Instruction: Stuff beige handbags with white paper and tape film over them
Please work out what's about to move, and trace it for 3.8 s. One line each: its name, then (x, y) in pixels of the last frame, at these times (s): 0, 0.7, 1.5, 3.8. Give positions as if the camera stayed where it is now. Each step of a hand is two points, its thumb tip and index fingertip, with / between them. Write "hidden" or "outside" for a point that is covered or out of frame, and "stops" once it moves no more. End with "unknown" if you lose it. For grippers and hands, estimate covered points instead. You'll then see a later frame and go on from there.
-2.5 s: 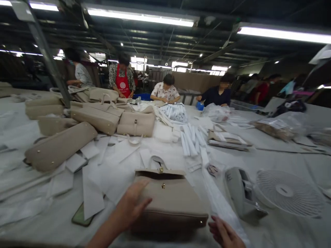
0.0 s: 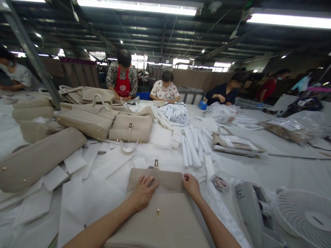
beige handbag with gold clasp: (158, 215) (155, 222) (150, 229) (157, 218)
white paper sheet: hidden hidden (151, 198) (157, 214)
left hand: (150, 191)/(159, 183) (148, 189)/(156, 181) (144, 197)/(143, 176) (148, 239)/(148, 239)
right hand: (183, 177)/(184, 177) (172, 177)/(169, 174) (162, 214)/(156, 212) (169, 240)/(156, 228)

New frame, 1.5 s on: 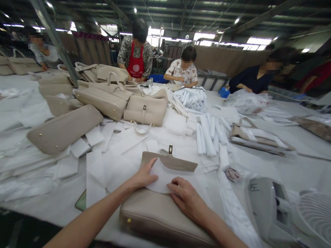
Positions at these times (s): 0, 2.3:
beige handbag with gold clasp: (163, 203) (170, 195)
white paper sheet: (164, 178) (170, 192)
left hand: (158, 176)/(157, 158) (162, 211)/(162, 210)
right hand: (175, 193)/(169, 190) (180, 214)/(168, 203)

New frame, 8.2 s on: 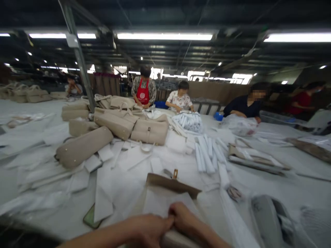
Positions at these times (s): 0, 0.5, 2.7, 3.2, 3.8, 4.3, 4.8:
beige handbag with gold clasp: hidden (169, 219) hidden (170, 219) (170, 225) (171, 226) (171, 220)
white paper sheet: hidden (174, 213) hidden (173, 211) (175, 219) (176, 222) (175, 217)
white paper roll: hidden hidden (198, 158) (195, 165) (181, 179) (170, 193) (167, 192)

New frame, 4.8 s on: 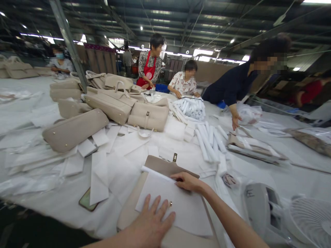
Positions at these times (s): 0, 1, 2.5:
left hand: outside/(176, 213) (165, 188)/(165, 178) (172, 210)/(172, 199)
right hand: (179, 184)/(170, 180) (186, 183)/(181, 186) (175, 186)/(167, 182)

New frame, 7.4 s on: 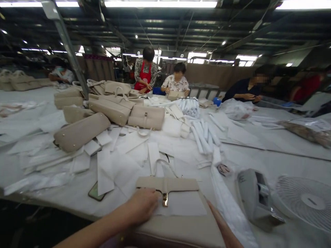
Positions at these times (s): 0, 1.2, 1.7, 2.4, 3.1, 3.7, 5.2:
beige handbag with gold clasp: (173, 212) (162, 195) (167, 192) (169, 175) stops
folded white paper strip: (154, 157) (154, 157) (154, 157) (154, 152) (150, 145) (153, 142) (153, 142)
left hand: (156, 201)/(159, 200) (142, 174)/(138, 170) (152, 179)/(154, 170) (155, 149)/(151, 145) (151, 134)/(147, 131) (187, 164)/(194, 156) (183, 156)/(181, 160)
right hand: (202, 196)/(192, 201) (192, 182)/(188, 183) (223, 184)/(223, 190) (191, 162)/(195, 156) (212, 149)/(210, 149) (229, 168)/(229, 167) (217, 202)/(209, 191)

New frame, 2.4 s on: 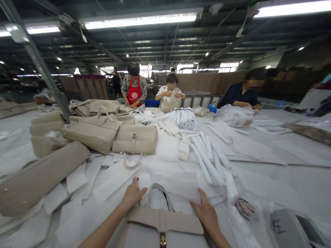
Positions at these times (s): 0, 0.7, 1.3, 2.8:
folded white paper strip: (144, 187) (138, 177) (141, 176) (141, 176)
left hand: (143, 187)/(139, 179) (137, 163)/(133, 159) (189, 209)/(198, 194) (183, 195)/(181, 201)
right hand: (194, 200)/(199, 189) (220, 180)/(218, 179) (250, 210)/(249, 207) outside

